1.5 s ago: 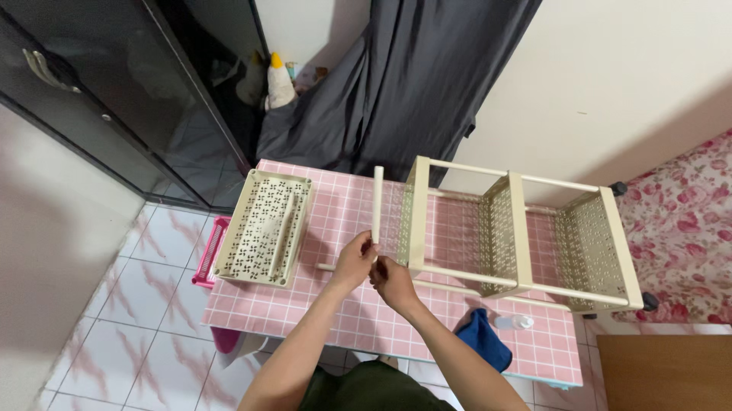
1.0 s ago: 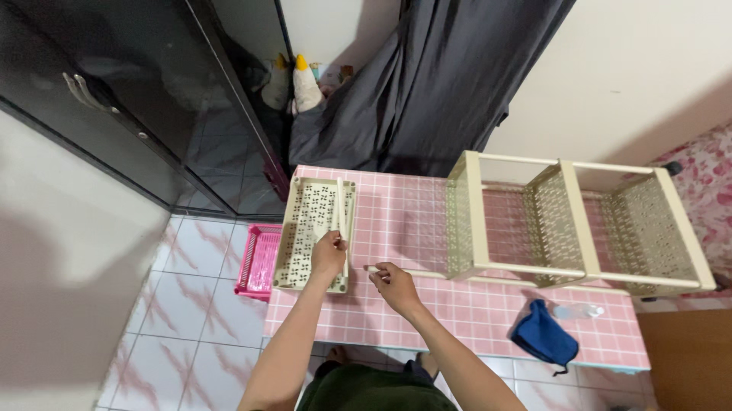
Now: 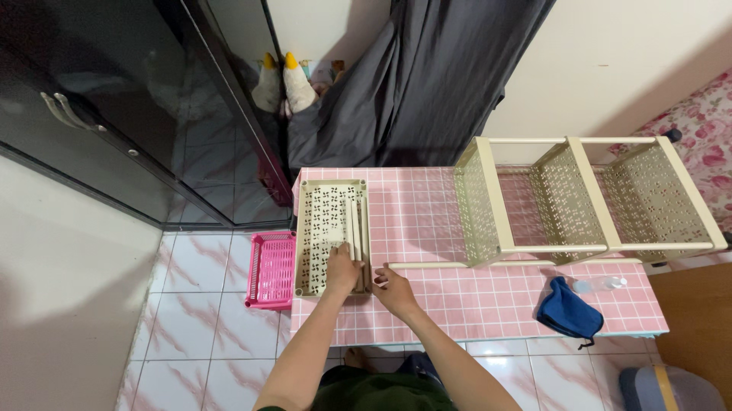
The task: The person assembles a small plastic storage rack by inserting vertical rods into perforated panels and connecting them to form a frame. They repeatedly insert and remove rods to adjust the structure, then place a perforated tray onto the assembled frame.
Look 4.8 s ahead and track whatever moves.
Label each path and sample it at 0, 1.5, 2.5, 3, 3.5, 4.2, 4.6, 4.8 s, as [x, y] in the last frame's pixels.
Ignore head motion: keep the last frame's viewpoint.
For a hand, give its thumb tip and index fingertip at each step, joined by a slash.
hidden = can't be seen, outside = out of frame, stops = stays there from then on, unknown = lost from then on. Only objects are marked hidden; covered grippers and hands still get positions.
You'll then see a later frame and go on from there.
cream plastic rod: [427, 265] [424, 266] [410, 264] [406, 260] [434, 234] [365, 212] [365, 235] [366, 234]
left hand: [360, 263]/[346, 247] [441, 266]/[438, 257] [447, 269]/[455, 261] [440, 262]/[447, 256] [441, 197]/[435, 193] [371, 235]/[364, 227] [343, 251]/[337, 243] [347, 252]/[342, 246]
right hand: [371, 285]/[378, 272] [477, 224]/[487, 205] [477, 222]/[480, 197] [478, 223]/[480, 197] [453, 230]/[454, 211] [369, 257]/[371, 256] [363, 262]/[371, 246] [363, 265]/[369, 247]

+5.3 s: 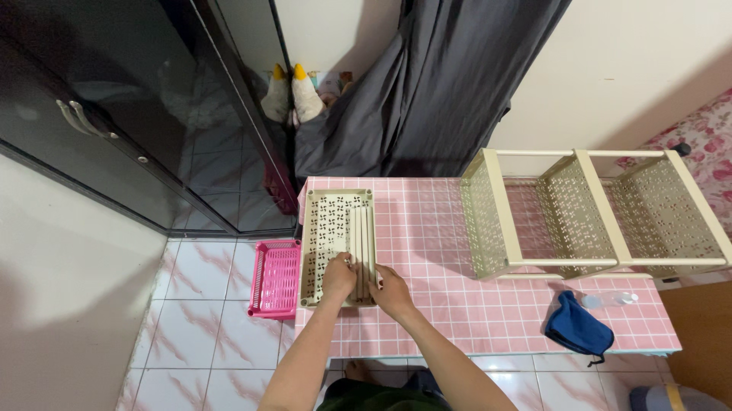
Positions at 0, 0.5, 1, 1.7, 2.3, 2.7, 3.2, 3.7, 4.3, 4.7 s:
cream plastic rack frame with wheels: [588, 216] [588, 216] [588, 216] [588, 216] [588, 216] [591, 218] [585, 218] [596, 212] [606, 235] [583, 227]
cream perforated tray: [489, 215] [489, 215] [489, 215] [489, 215] [489, 215] [495, 214] [496, 216] [501, 210] [496, 240] [466, 227]
left hand: [355, 263]/[349, 255] [402, 260]/[395, 242] [488, 252]/[477, 238] [497, 253]/[489, 246] [495, 253]/[486, 248] [506, 263]/[493, 258] [504, 274]/[492, 259] [504, 246]/[496, 244] [503, 215]/[497, 207] [475, 195]/[467, 191]
right hand: [371, 284]/[376, 263] [409, 265]/[413, 242] [500, 251]/[504, 228] [507, 266]/[508, 258] [507, 272]/[507, 253] [569, 258]/[589, 222] [590, 269]/[599, 229] [615, 234]/[607, 210] [616, 197]/[610, 186] [586, 190]/[578, 177]

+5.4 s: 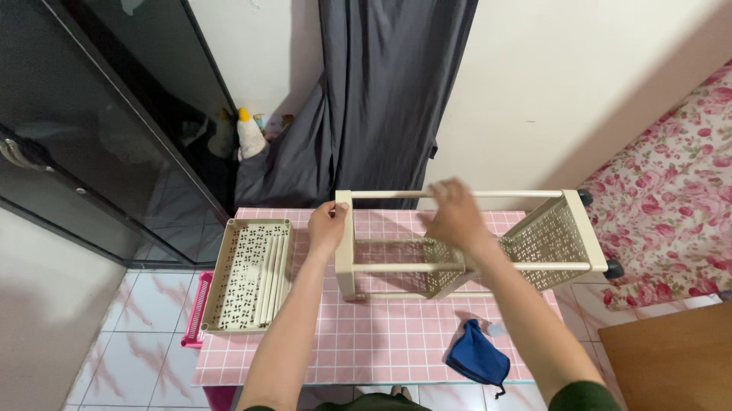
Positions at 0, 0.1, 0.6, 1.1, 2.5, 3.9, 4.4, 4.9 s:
cream plastic rack frame with wheels: [462, 243] [461, 243] [458, 235] [459, 241] [460, 238] [457, 240] [454, 236] [447, 234]
cream perforated tray: [344, 244] [344, 244] [347, 235] [348, 239] [344, 234] [361, 239] [357, 234] [354, 232]
left hand: [345, 203]/[342, 204] [344, 203]/[340, 205] [349, 237]/[347, 241] [351, 237]/[349, 244] [357, 284]/[347, 271] [367, 229]/[359, 219] [358, 250]/[353, 262] [357, 256]/[355, 263]
right hand: [418, 216]/[431, 184] [389, 244]/[399, 219] [357, 262]/[363, 259] [356, 268]/[361, 256] [446, 274]/[464, 267] [449, 223]/[463, 218] [390, 272]/[389, 253] [365, 286]/[371, 281]

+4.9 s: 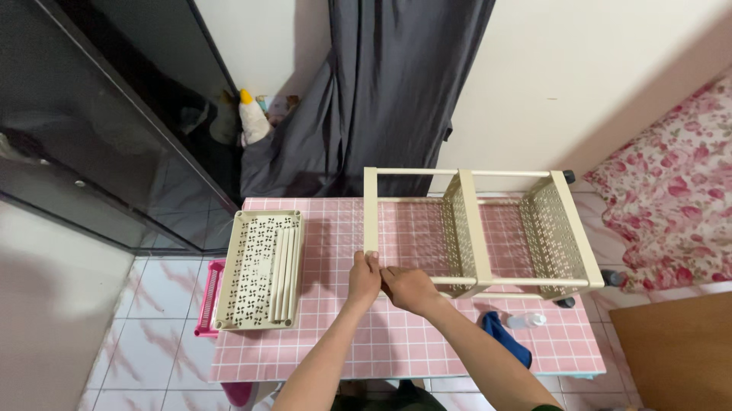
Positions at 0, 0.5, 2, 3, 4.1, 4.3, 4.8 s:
cream perforated tray: [371, 228] [374, 230] [372, 229] [372, 231] [373, 239] stops
left hand: [374, 253]/[371, 260] [362, 272]/[368, 267] [366, 268]/[366, 272] [371, 208]/[362, 206] [378, 176]/[377, 177] [378, 178]/[377, 176] [368, 196]/[372, 187]
right hand: [381, 285]/[388, 280] [389, 295]/[393, 291] [391, 286]/[391, 274] [396, 215]/[396, 210] [386, 178]/[381, 172] [385, 179]/[381, 171] [393, 198]/[385, 193]

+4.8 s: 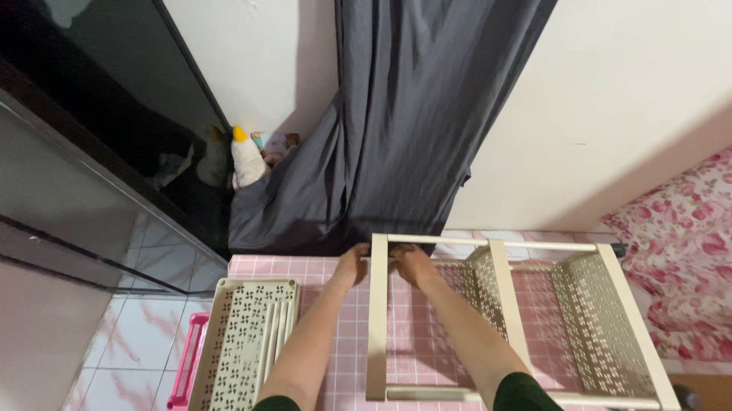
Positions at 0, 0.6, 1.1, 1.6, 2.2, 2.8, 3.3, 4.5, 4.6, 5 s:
cream perforated tray: [377, 316] [380, 317] [383, 320] [380, 317] [366, 319] [362, 305] [328, 340] [257, 343] stops
left hand: [371, 258]/[375, 246] [372, 264]/[375, 259] [367, 256]/[365, 258] [380, 338]/[372, 339] [368, 346]/[367, 339] [367, 367]/[371, 353] [272, 377]/[279, 368] [213, 369]/[217, 358] stops
right hand: [399, 261]/[390, 254] [393, 276]/[384, 265] [396, 270]/[388, 258] [400, 309]/[398, 310] [378, 349]/[376, 333] [372, 333]/[390, 328] [380, 360]/[372, 351] [293, 369]/[299, 347] stops

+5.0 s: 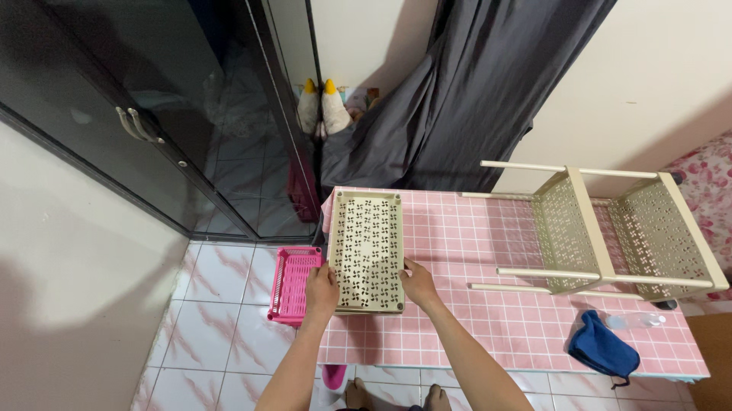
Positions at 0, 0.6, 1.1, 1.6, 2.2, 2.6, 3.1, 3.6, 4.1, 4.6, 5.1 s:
cream plastic rod: [548, 273] [548, 273] [548, 273] [548, 273] [548, 273] [524, 271] [527, 270] [516, 269] [537, 262] [553, 265] [473, 241]
left hand: [331, 271]/[330, 263] [333, 272]/[330, 265] [334, 270]/[331, 261] [416, 265]/[400, 244] [576, 283]/[569, 260] [576, 279]/[570, 275] [584, 279]/[573, 279] [576, 279]/[563, 269] [573, 274]/[566, 264] [524, 291]/[527, 277] [470, 293]/[463, 277]
right hand: [401, 270]/[401, 257] [401, 269]/[403, 255] [401, 270]/[403, 258] [461, 270]/[460, 249] [604, 259]/[602, 239] [583, 250]/[585, 233] [577, 249]/[578, 231] [582, 251]/[585, 233] [592, 265]/[583, 258] [603, 249]/[597, 238] [486, 220]/[493, 193]

